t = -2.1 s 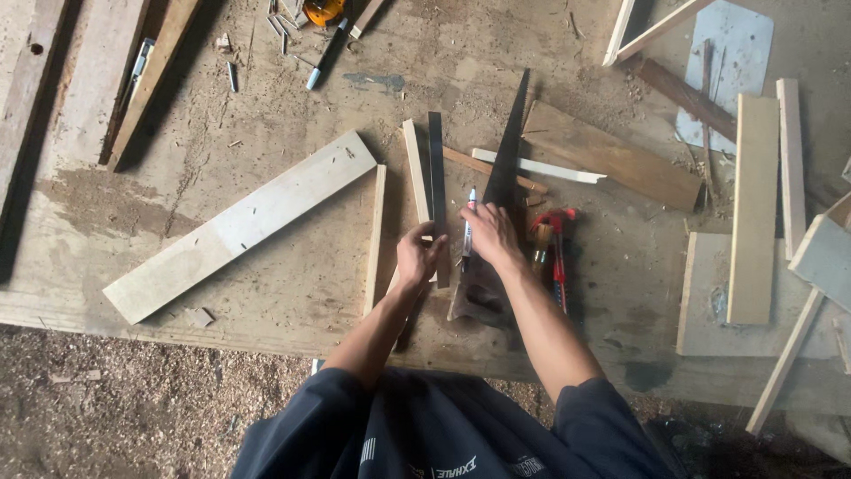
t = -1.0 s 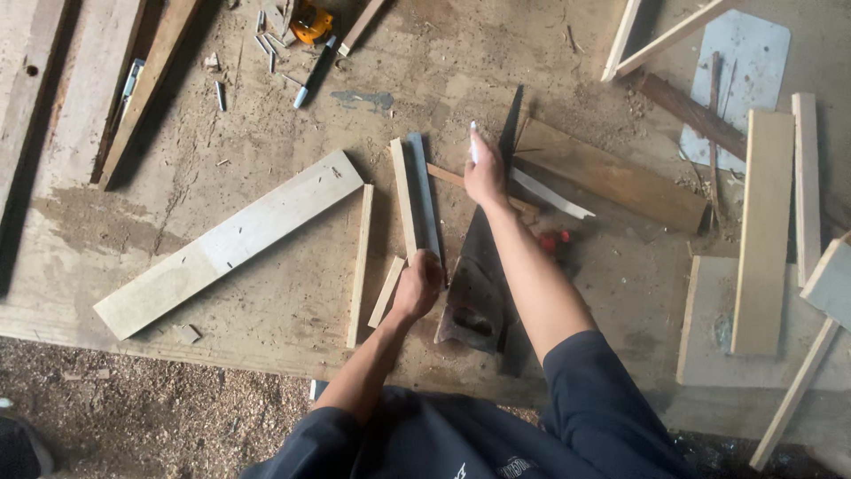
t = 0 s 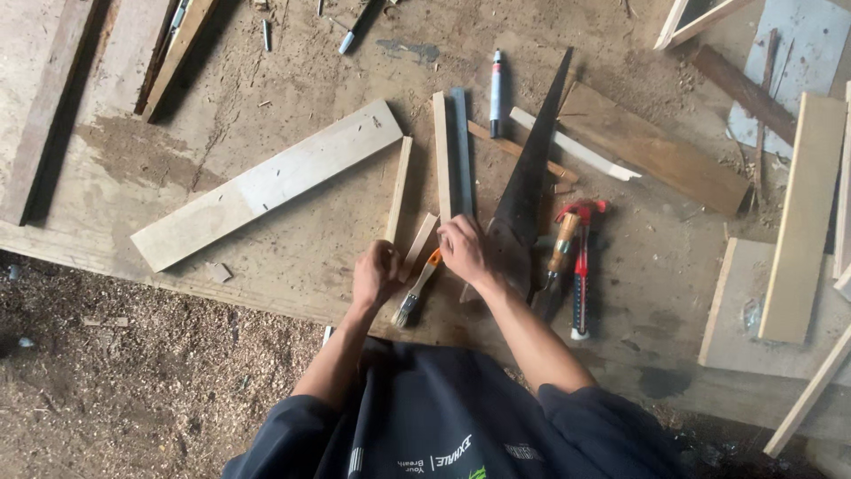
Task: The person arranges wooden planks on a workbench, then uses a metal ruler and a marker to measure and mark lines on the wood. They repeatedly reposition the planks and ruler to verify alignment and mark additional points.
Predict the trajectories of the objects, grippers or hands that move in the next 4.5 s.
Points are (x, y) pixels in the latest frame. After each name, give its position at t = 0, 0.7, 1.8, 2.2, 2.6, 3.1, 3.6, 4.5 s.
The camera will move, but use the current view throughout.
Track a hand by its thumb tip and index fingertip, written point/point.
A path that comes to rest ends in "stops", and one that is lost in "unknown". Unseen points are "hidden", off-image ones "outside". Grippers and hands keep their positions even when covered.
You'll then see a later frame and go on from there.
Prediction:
dark metal ruler: (464, 162) (464, 162) (464, 162) (464, 162) (464, 162) (464, 162) (464, 162) (309, 219)
narrow pale wood strip: (396, 206) (378, 222) (215, 255) (202, 261) (206, 265) (205, 259) (197, 275) (197, 275)
narrow pale wood strip: (443, 160) (435, 169) (318, 202) (361, 190) (365, 184) stops
left hand: (399, 254)/(394, 250) (372, 268)/(366, 263) (279, 298)/(264, 297) (272, 303)/(253, 304) (276, 304)/(257, 306) (273, 298)/(257, 302) (306, 288)/(298, 287) (314, 242)/(317, 232)
right hand: (445, 238)/(442, 233) (431, 258)/(434, 242) (360, 258)/(366, 245) (396, 247)/(400, 233) (399, 243)/(405, 228) (401, 230)/(413, 212) (474, 187)/(492, 182) (337, 234)/(345, 227)

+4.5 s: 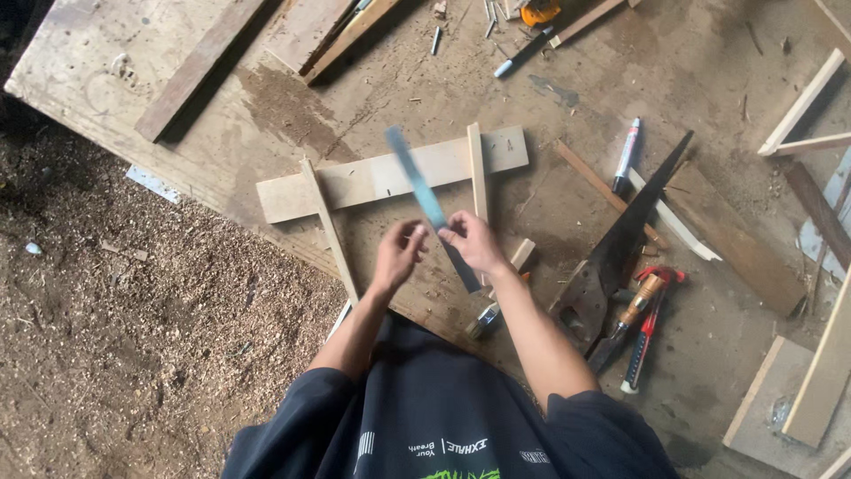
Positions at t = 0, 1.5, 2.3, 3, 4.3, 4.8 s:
dark metal ruler: (433, 210) (389, 181) stops
narrow pale wood strip: (331, 234) (314, 228) (309, 227) (302, 216) stops
left hand: (422, 232)/(423, 224) (326, 224)/(302, 207) (317, 220)/(301, 209) (351, 235)/(331, 212) (359, 235)/(312, 215) (361, 237)/(316, 216)
right hand: (441, 231)/(447, 227) (409, 178)/(413, 173) (421, 194)/(416, 176) (433, 221)/(435, 193) (448, 216)/(455, 182) (449, 217)/(453, 184)

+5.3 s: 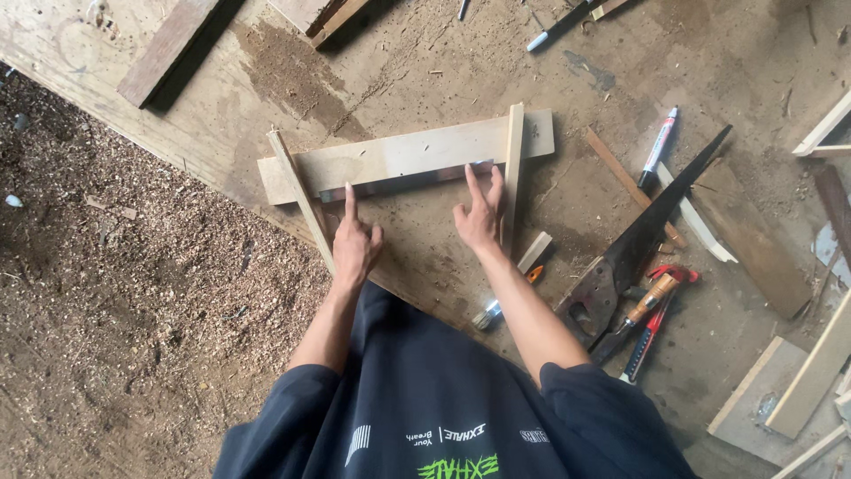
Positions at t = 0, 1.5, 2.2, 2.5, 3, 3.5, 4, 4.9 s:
left hand: (374, 224)/(340, 181) (379, 223)/(332, 181) (371, 226)/(344, 188) (360, 204)/(355, 174) (352, 196)/(362, 177) (354, 195)/(363, 180) (362, 195)/(368, 180) (359, 189)/(371, 178)
right hand: (461, 205)/(467, 165) (450, 210)/(450, 171) (439, 207)/(426, 173) (439, 206)/(426, 174) (441, 209)/(425, 179) (442, 211)/(430, 179) (447, 207)/(434, 176) (448, 204)/(436, 171)

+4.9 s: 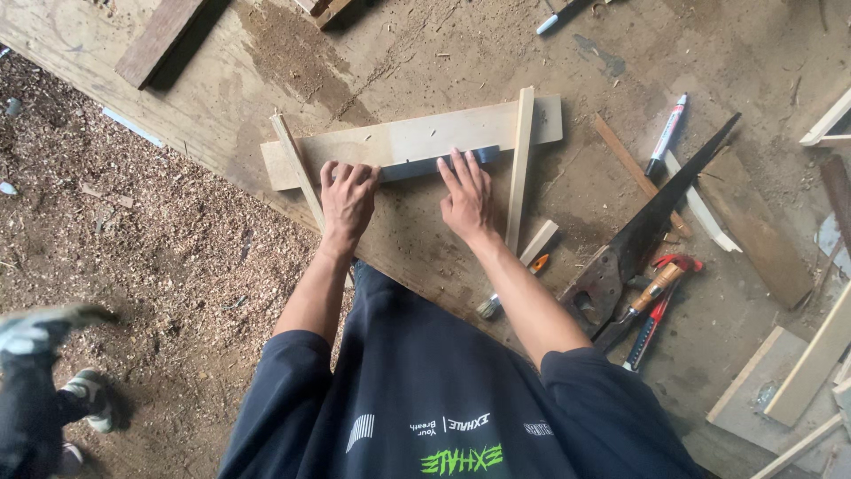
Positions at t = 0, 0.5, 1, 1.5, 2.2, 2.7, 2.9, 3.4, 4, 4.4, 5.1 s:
narrow pale wood strip: (307, 190) (307, 190) (307, 190) (307, 190) (307, 190) (310, 202) (313, 201) (314, 204) (318, 205) (319, 209) (319, 193)
left hand: (365, 178)/(377, 167) (362, 180)/(376, 167) (364, 177)/(375, 166) (361, 177)/(374, 164) (377, 186)/(369, 155) (324, 215)/(307, 204) (325, 217)/(310, 204) (326, 218)/(312, 204) (330, 219)/(315, 205) (331, 224)/(316, 209) (355, 209)/(336, 192)
right hand: (454, 194)/(443, 160) (452, 195)/(441, 160) (453, 192)/(442, 158) (453, 191)/(441, 157) (454, 187)/(449, 151) (507, 191)/(529, 155) (503, 192)/(522, 157) (501, 192)/(518, 157) (500, 193)/(516, 159) (499, 192)/(516, 160) (496, 196)/(516, 168)

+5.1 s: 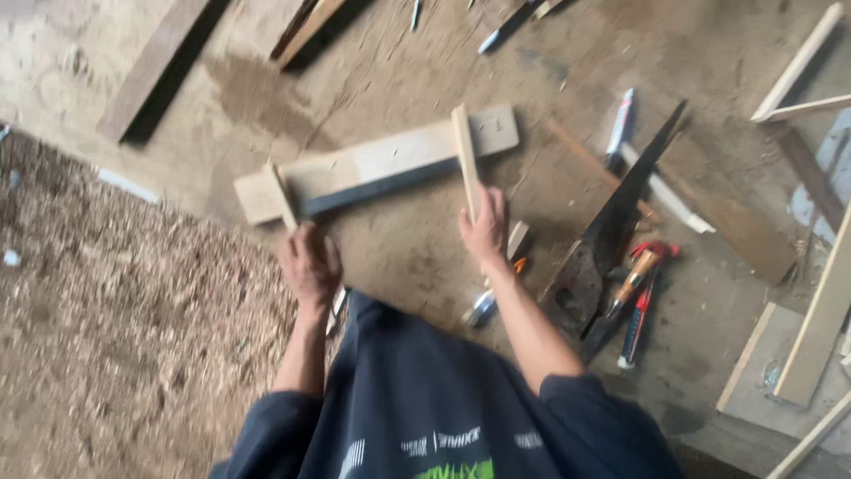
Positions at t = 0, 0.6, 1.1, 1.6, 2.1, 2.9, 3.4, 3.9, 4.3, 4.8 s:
white marker with black end: (620, 128) (636, 137) (619, 125) (537, 183) (514, 161) (509, 156) (510, 156) (511, 156) (513, 157) (514, 163)
narrow pale wood strip: (295, 229) (304, 251) stops
narrow pale wood strip: (472, 184) (490, 198) (488, 200) (499, 189) (504, 179) stops
left hand: (329, 239)/(309, 225) (507, 232)/(511, 214) (483, 217)/(469, 208) (491, 208)/(482, 201) (458, 209)/(450, 174) (458, 205)/(455, 168) (457, 203)/(456, 167) (457, 203)/(457, 167) (459, 203)/(458, 167) (462, 205)/(455, 159)
right hand: (464, 211)/(478, 182) (597, 176)/(612, 163) (605, 131)/(603, 118) (508, 168)/(504, 160) (479, 161)/(482, 160) (472, 160)/(476, 160) (473, 163)/(479, 163) (475, 163)/(480, 162) (476, 165)/(482, 164) (479, 161)/(480, 153)

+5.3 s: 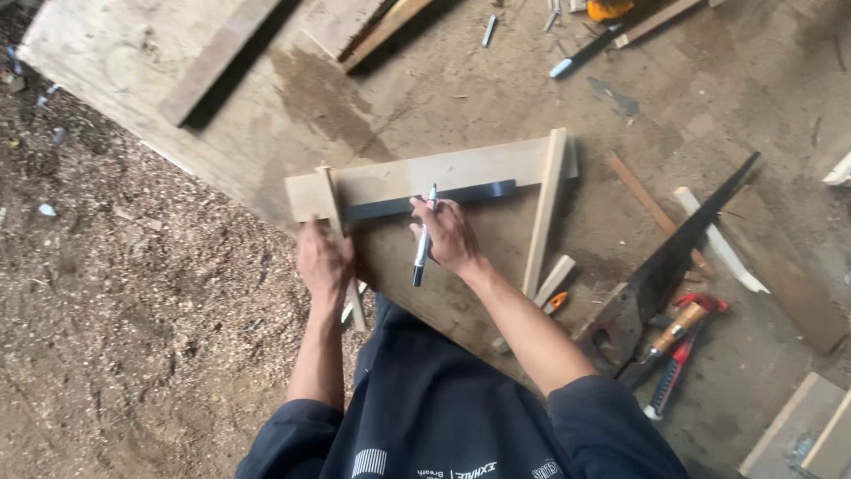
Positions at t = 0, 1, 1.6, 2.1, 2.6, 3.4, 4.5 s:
white marker with black end: (425, 236) (399, 241) (401, 242) (423, 236) (404, 224) (361, 209) (353, 210)
dark metal ruler: (431, 200) (406, 211) (409, 210) (410, 210) (398, 207) (421, 205) (434, 204)
narrow pale wood strip: (343, 247) (257, 194) stops
left hand: (346, 234)/(313, 211) (366, 262)/(357, 229) (345, 216)/(324, 196) (343, 221)/(322, 196) (402, 274)/(394, 234) (430, 254)/(434, 229) (442, 250)/(444, 225)
right hand: (418, 225)/(418, 208) (404, 227)/(393, 211) (407, 229)/(394, 214) (396, 217)/(395, 196) (375, 206)/(372, 192) (331, 214)/(340, 209) (328, 218)/(338, 215)

